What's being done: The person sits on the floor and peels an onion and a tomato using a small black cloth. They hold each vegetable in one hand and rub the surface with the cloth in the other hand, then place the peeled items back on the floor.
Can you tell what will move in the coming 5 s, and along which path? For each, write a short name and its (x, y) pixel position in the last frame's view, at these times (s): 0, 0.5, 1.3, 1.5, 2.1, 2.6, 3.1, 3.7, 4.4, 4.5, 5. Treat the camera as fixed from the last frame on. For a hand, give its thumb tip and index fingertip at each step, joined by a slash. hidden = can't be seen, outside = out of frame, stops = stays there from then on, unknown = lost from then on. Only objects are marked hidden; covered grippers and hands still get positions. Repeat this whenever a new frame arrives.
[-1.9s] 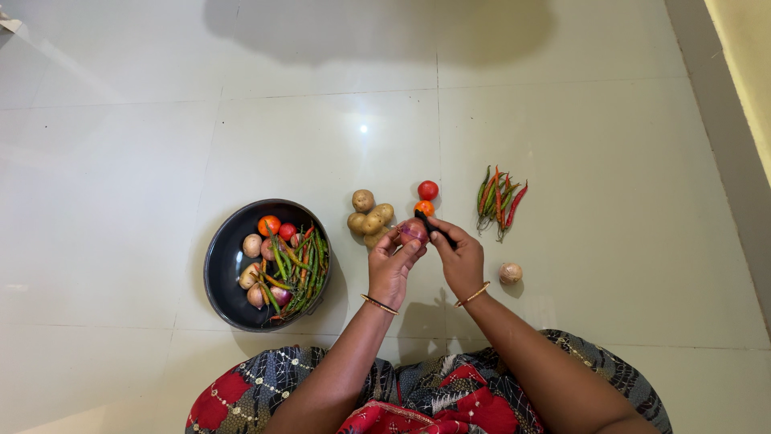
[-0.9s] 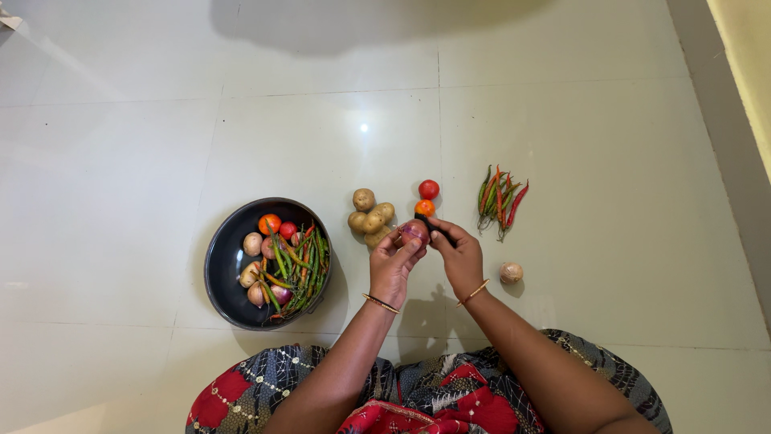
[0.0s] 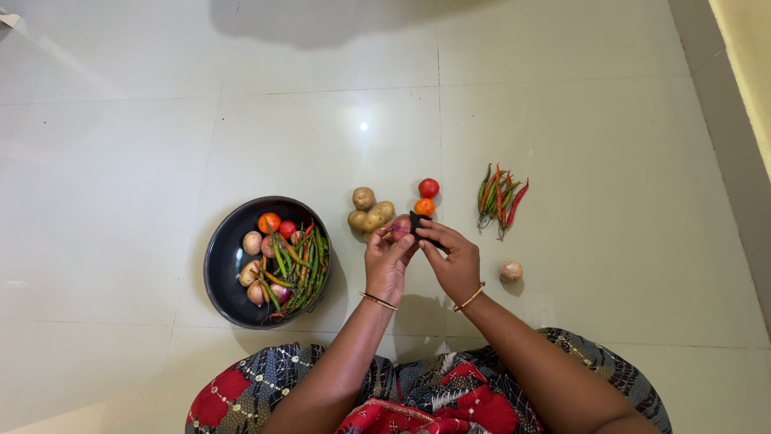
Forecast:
large red onion: (401, 228) (424, 240) (404, 229) (406, 229) (417, 232) (412, 235) (417, 232) (424, 238) (424, 236) (424, 236) (408, 229)
left hand: (409, 237)/(396, 223) (430, 256)/(419, 225) (413, 241)/(394, 224) (415, 243)/(397, 226) (421, 248)/(408, 225) (419, 245)/(409, 225) (416, 242)/(407, 226) (425, 248)/(417, 229) (425, 247)/(418, 228) (424, 246)/(417, 228) (415, 238)/(407, 222)
right hand: (423, 243)/(420, 229) (438, 230)/(432, 218) (426, 240)/(423, 227) (426, 239)/(424, 226) (439, 228)/(433, 218) (430, 240)/(427, 229) (438, 229)/(430, 220) (439, 225)/(431, 214) (439, 225)/(432, 213) (442, 223)/(431, 214) (428, 237)/(427, 225)

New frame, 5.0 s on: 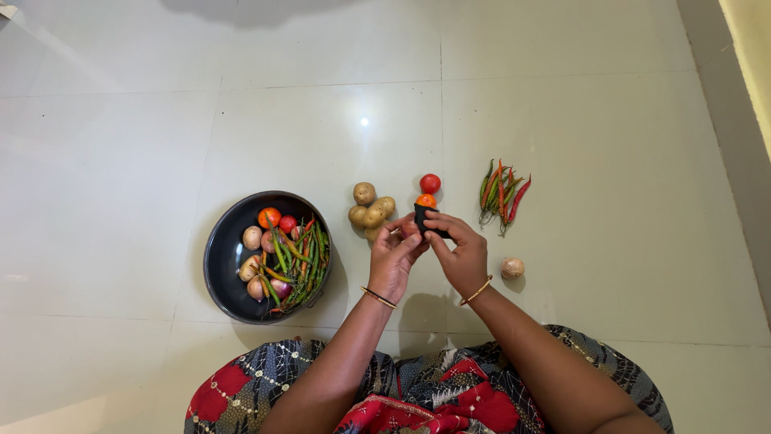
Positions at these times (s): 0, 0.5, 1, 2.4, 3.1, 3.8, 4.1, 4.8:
large red onion: (410, 227) (417, 228) (414, 233) (414, 227) (425, 237) (405, 227) (414, 231) (414, 230)
left hand: (416, 236)/(409, 219) (418, 239)/(408, 223) (421, 244)/(410, 224) (417, 238)/(404, 221) (430, 251)/(419, 225) (411, 230)/(401, 208) (423, 242)/(410, 212) (414, 235)/(403, 222)

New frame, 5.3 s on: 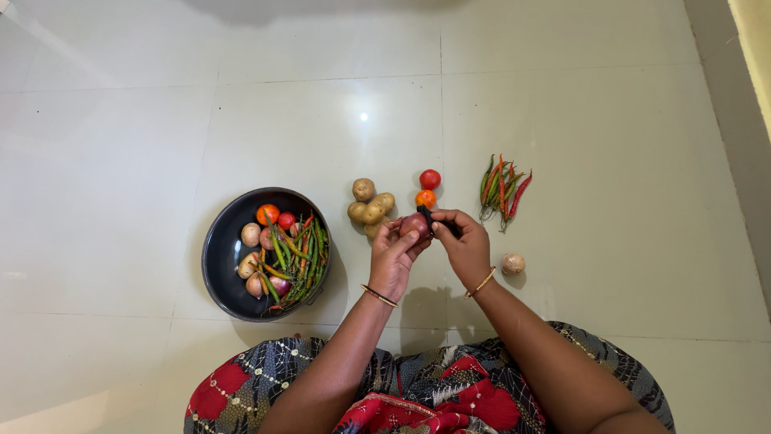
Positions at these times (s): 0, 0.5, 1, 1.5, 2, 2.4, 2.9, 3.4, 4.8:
large red onion: (414, 227) (415, 227) (411, 233) (431, 236) (430, 238) (421, 230) (408, 229) stops
left hand: (413, 232)/(405, 220) (410, 231)/(404, 219) (416, 237)/(412, 222) (426, 245)/(422, 224) (429, 243)/(423, 223) (411, 231)/(414, 223) (406, 225)/(414, 217) (410, 228)/(415, 214) (418, 234)/(407, 211)

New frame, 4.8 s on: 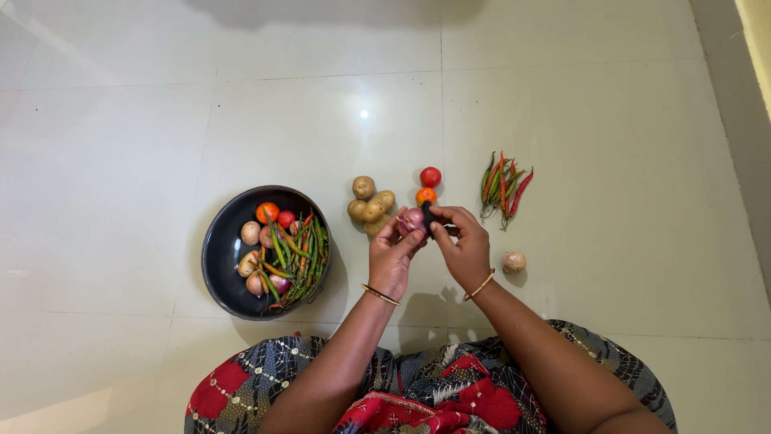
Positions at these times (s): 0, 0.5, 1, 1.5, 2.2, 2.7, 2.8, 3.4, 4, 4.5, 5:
large red onion: (411, 222) (407, 220) (424, 227) (409, 220) (416, 220) (414, 223) (416, 223) (425, 227) (406, 218) (431, 229) (407, 224)
left hand: (418, 232)/(407, 209) (415, 229)/(402, 207) (427, 239)/(416, 210) (419, 231)/(411, 209) (414, 229)/(407, 215) (421, 233)/(412, 214) (423, 234)/(409, 215) (432, 241)/(419, 216) (418, 232)/(399, 214) (434, 245)/(424, 214) (414, 230)/(409, 208)
right hand: (435, 223)/(433, 210) (433, 224)/(432, 218) (446, 213)/(439, 214) (434, 226)/(436, 219) (437, 220)/(437, 215) (440, 218)/(435, 218) (441, 216)/(433, 219) (444, 215)/(440, 218) (428, 231)/(429, 221) (448, 212)/(438, 210) (431, 230)/(431, 220)

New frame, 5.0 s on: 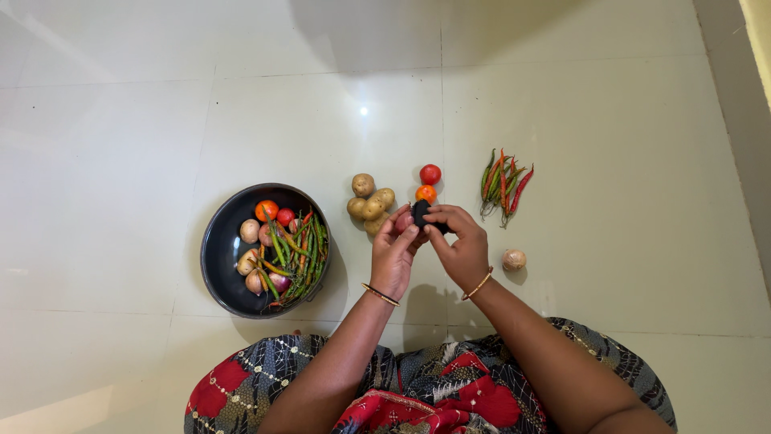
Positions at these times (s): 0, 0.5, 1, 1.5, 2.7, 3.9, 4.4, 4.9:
large red onion: (406, 222) (422, 225) (406, 219) (423, 225) (426, 226) (471, 271) (512, 287) (519, 282)
small black cloth: (423, 215) (433, 211) (424, 214) (433, 211) (432, 209) (531, 150) (555, 145) (542, 151)
left hand: (413, 228)/(408, 206) (415, 226)/(414, 210) (406, 226)/(399, 214) (415, 231)/(412, 217) (430, 241)/(416, 217) (475, 285)/(466, 263) (507, 298)/(516, 280) (513, 295)/(519, 278)
right hand: (430, 228)/(430, 218) (445, 214)/(437, 213) (428, 228)/(429, 220) (444, 214)/(439, 211) (446, 211)/(438, 209) (557, 146)/(551, 148) (584, 141)/(577, 141) (568, 146)/(564, 146)

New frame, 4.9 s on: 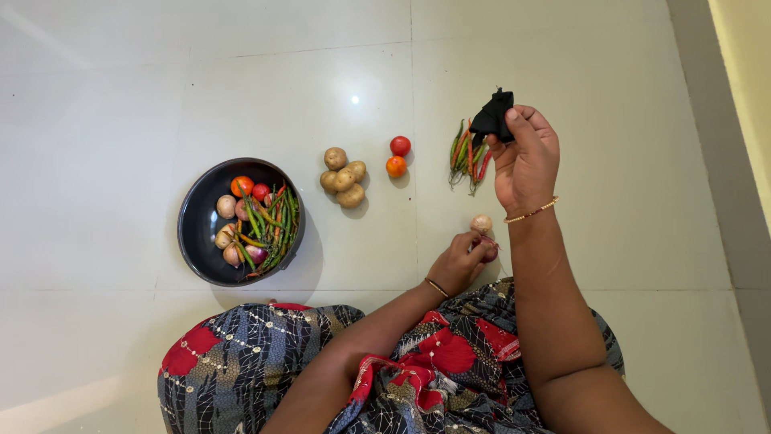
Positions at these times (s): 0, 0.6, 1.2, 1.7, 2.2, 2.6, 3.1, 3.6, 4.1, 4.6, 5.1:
small black cloth: (493, 117) (481, 123) (443, 146) (429, 162) (429, 159) (426, 163) (401, 177) (405, 169) (401, 179) (402, 174) (405, 172)
orange tomato: (242, 186) (242, 186) (242, 186) (234, 183) (211, 172) (329, 177) (359, 162) (367, 171) (352, 164) (364, 171) (359, 165)
left hand: (482, 265)/(486, 248) (408, 237)/(409, 225) (233, 196)/(232, 190) (259, 187)/(240, 188) (239, 171)/(215, 173) (342, 184)/(339, 174) (381, 180)/(380, 166) (392, 188)/(390, 172) (384, 184)/(376, 175) (400, 195)/(392, 172) (380, 182)/(380, 168)
right hand: (515, 110)/(512, 112) (501, 116)/(499, 119) (455, 136)/(455, 137) (440, 153)/(440, 155) (440, 149)/(440, 150) (435, 155)/(435, 156) (402, 188)/(405, 170) (416, 175)/(409, 165) (404, 189)/(406, 177) (409, 180)/(408, 172) (412, 177)/(410, 170)

